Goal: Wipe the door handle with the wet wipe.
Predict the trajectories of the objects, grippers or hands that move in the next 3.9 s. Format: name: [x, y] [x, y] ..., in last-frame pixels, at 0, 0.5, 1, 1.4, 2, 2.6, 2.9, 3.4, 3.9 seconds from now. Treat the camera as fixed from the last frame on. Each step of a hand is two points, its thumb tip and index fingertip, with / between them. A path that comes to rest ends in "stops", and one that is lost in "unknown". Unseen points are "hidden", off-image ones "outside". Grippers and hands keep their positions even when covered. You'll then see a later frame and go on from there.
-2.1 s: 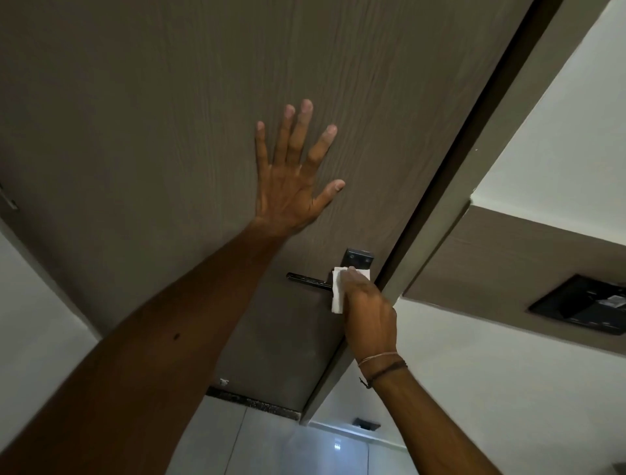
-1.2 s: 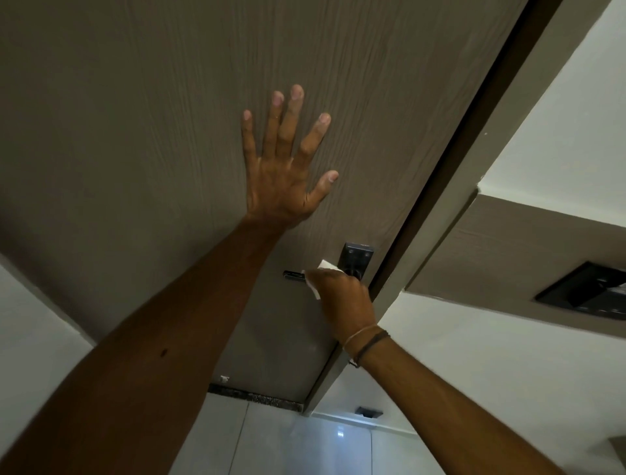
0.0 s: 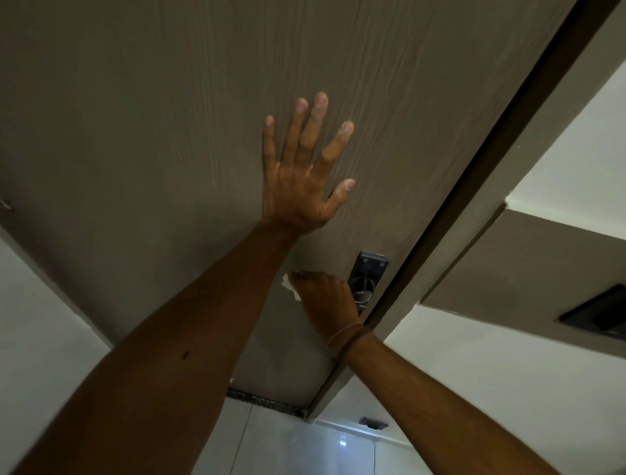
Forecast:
white wet wipe: [291, 286] [311, 282] [361, 287] [368, 293] [357, 282] [340, 278] [288, 276] [314, 296] [561, 450]
left hand: [346, 170]/[331, 117] [346, 172]/[334, 116] [346, 172]/[335, 118] [346, 171]/[334, 118] [345, 171]/[329, 118] [343, 171]/[329, 118] [345, 174]/[336, 118] [280, 240]/[280, 230] [544, 451]/[537, 441]
right hand: [306, 293]/[300, 279] [316, 280]/[316, 287] [355, 307]/[367, 285] [360, 303]/[377, 290] [360, 294]/[369, 279] [324, 305]/[326, 280] [297, 290]/[289, 274] [329, 299]/[322, 288] [609, 457]/[559, 433]

